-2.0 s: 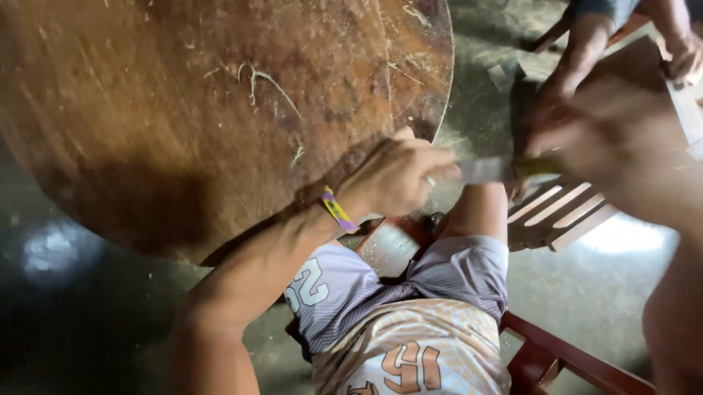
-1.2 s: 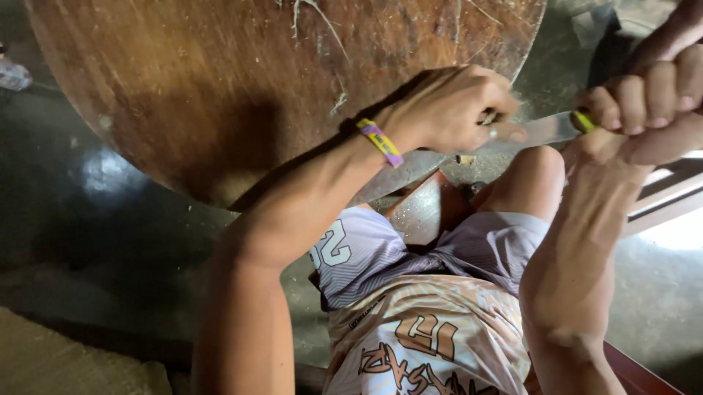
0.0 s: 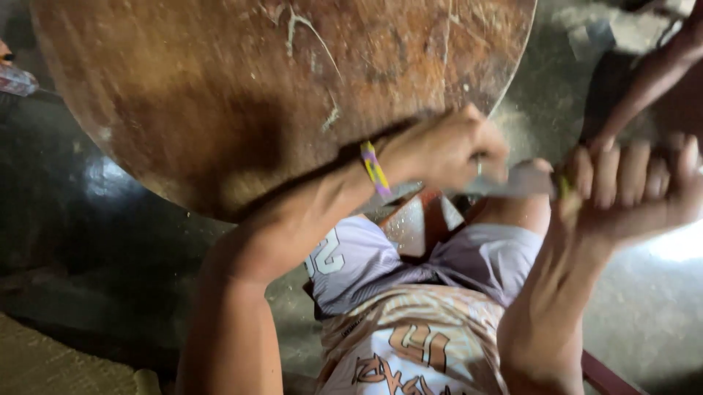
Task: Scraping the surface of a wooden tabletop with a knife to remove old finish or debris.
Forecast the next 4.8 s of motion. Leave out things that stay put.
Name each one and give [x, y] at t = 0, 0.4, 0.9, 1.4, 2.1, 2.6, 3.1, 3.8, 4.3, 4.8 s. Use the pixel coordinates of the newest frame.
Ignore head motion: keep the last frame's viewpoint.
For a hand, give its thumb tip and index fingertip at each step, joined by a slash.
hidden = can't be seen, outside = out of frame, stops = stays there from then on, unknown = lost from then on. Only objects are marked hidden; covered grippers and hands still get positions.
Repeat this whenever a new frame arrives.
knife with a lime-green handle: [551, 184] [550, 208] [551, 230] [546, 238] [550, 231] [552, 230] [549, 230] [535, 246] [532, 240] [510, 232]
left hand: [502, 168]/[486, 176] [524, 196]/[504, 184] [579, 199]/[547, 206] [563, 185]/[539, 210] [561, 187]/[536, 210] [563, 186]/[543, 209] [556, 188]/[537, 213] [541, 203]/[523, 223] [538, 199]/[515, 220] [517, 189]/[498, 211]
right hand: [687, 142]/[651, 190] [690, 206]/[642, 241] [672, 239]/[620, 269] [663, 252]/[618, 272] [665, 252]/[618, 276] [667, 253]/[626, 272] [663, 255]/[622, 272] [639, 257]/[598, 282] [633, 250]/[596, 273] [606, 234]/[571, 260]

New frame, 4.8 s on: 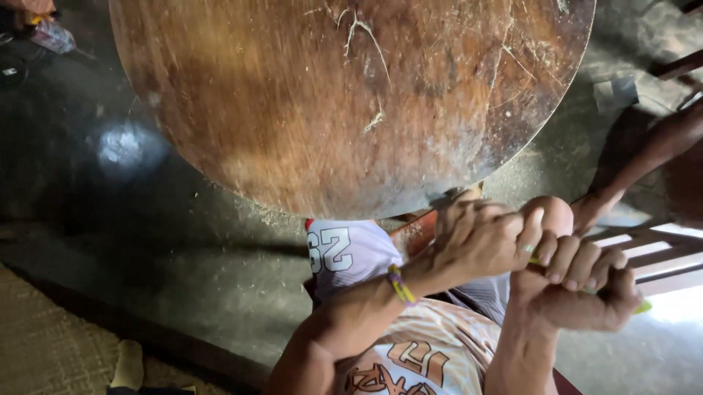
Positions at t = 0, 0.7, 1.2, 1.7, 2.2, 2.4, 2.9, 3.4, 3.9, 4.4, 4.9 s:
knife with a lime-green handle: [528, 256] [525, 246] [518, 253] [520, 243] [521, 240] [506, 254] [503, 237] [504, 252] [500, 255] [502, 241] [502, 254]
left hand: [543, 214]/[517, 234] [537, 204]/[505, 226] [529, 210]/[504, 233] [498, 207]/[494, 216] [527, 202]/[507, 223] [513, 204]/[496, 234] [508, 192]/[489, 218] [511, 201]/[490, 226] [505, 204]/[484, 229] [509, 193]/[487, 220] [503, 202]/[487, 226]
right hand: [625, 270]/[585, 291] [618, 270]/[580, 293] [615, 281]/[579, 294] [618, 264]/[578, 285] [611, 261]/[573, 283] [605, 272]/[566, 288] [594, 256]/[574, 244] [594, 273]/[558, 287] [586, 272]/[556, 288] [588, 261]/[561, 275] [590, 265]/[561, 285]

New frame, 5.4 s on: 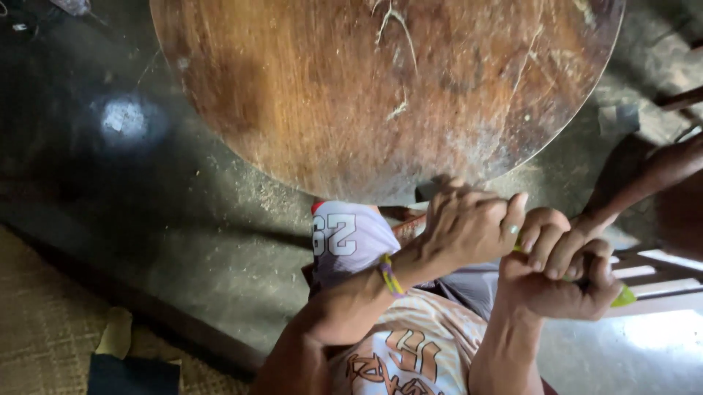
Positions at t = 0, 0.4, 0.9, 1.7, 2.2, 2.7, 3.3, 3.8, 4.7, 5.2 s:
knife with a lime-green handle: [514, 244] [514, 241] [538, 253] [562, 229] [556, 235] [560, 232] [555, 236] [536, 248] [558, 242] [563, 221]
left hand: [526, 193]/[502, 219] [521, 193]/[498, 218] [559, 199]/[531, 223] [578, 189]/[548, 210] [568, 181]/[547, 213] [564, 186]/[553, 214] [557, 189]/[541, 219] [548, 210]/[526, 237] [576, 202]/[556, 221] [574, 175]/[542, 206]
right hand: [605, 259]/[570, 278] [600, 256]/[568, 273] [627, 272]/[592, 287] [657, 245]/[617, 269] [650, 243]/[629, 247] [655, 239]/[632, 247] [645, 248]/[616, 263] [636, 270]/[591, 289] [652, 260]/[609, 280] [657, 238]/[621, 261]

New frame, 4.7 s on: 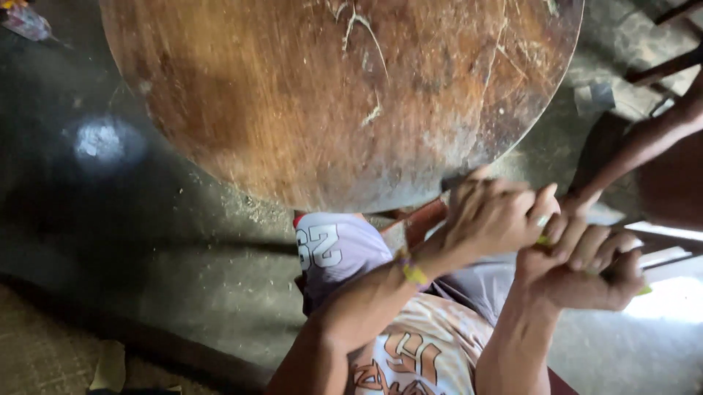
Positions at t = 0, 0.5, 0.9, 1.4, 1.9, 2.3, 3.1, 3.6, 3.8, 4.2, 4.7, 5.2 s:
knife with a lime-green handle: [539, 238] [543, 216] [556, 210] [545, 210] [522, 203] [507, 198] [578, 174] [556, 125] [540, 129] [554, 140] [542, 112] [538, 63]
left hand: [552, 198]/[536, 216] [549, 169]/[522, 202] [571, 167]/[546, 188] [312, 169]/[245, 112] [612, 197]/[628, 129] [589, 78]/[576, 106] [492, 103]/[506, 59] outside [486, 14]/[478, 15] [505, 115]/[507, 124] [508, 108]/[516, 102] [534, 85]/[552, 40]
right hand: [632, 250]/[592, 273] [634, 228]/[603, 253] [644, 227]/[607, 238] [619, 232]/[603, 209] [575, 166]/[545, 177] [564, 185]/[533, 195] [647, 198]/[615, 195] [648, 128]/[617, 137] [597, 143]/[584, 135] [668, 170]/[612, 148] [561, 131]/[568, 102] [546, 82]/[549, 77]

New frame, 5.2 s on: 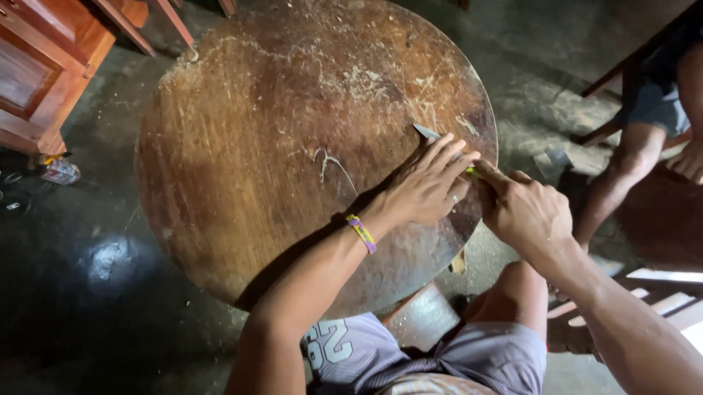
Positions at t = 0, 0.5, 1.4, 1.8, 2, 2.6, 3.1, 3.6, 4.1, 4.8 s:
knife with a lime-green handle: [469, 169] [467, 163] [463, 137] [469, 149] [471, 149] [465, 136] [472, 151] [472, 153] [529, 189] [486, 237]
left hand: [471, 186]/[475, 151] [444, 176]/[476, 146] [453, 154]/[474, 133] [450, 161]/[481, 140] [450, 157]/[477, 136] [450, 155]/[476, 134] [450, 166]/[476, 145] [451, 157]/[481, 143] [477, 239]/[468, 169] [444, 110]/[389, 76]
right hand: [477, 185]/[481, 177] [475, 174]/[477, 161] [477, 163]/[488, 165] [493, 172]/[495, 173] [495, 172]/[506, 173] [486, 170]/[502, 172] [489, 177]/[494, 178] [482, 173]/[497, 184] [533, 203]/[516, 201] [472, 244]/[468, 255]

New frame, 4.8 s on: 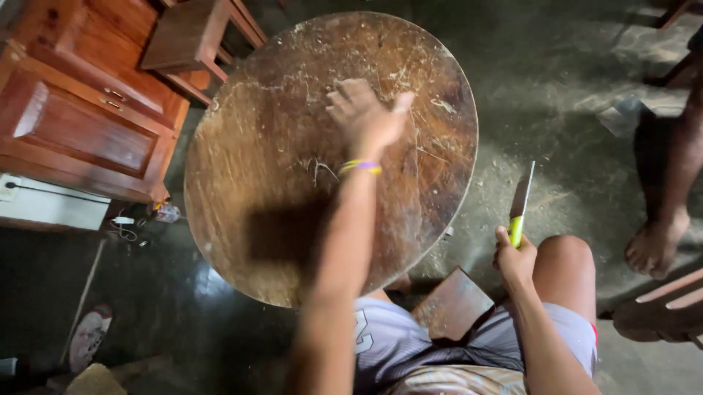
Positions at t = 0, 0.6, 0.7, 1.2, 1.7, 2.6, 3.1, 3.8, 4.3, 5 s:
knife with a lime-green handle: [517, 218] [516, 223] [518, 220] [487, 223] [508, 230] [416, 263] [406, 290] [388, 295] [418, 288] [563, 219]
left hand: [415, 101]/[364, 83] [402, 114]/[383, 88] [331, 132]/[304, 117] [270, 233]/[234, 214] [519, 324]/[518, 282] [335, 323]/[319, 299] [388, 268]/[397, 266] [375, 272]/[386, 275] [422, 259]/[404, 273] [491, 233]/[480, 191]
right hand: [502, 228]/[500, 239] [502, 232]/[504, 242] [502, 230]/[504, 241] [478, 234]/[480, 244] [492, 237]/[491, 248] [422, 284]/[426, 257] [422, 307]/[425, 273] [399, 313]/[398, 295] [438, 310]/[438, 277] [560, 244]/[547, 234]

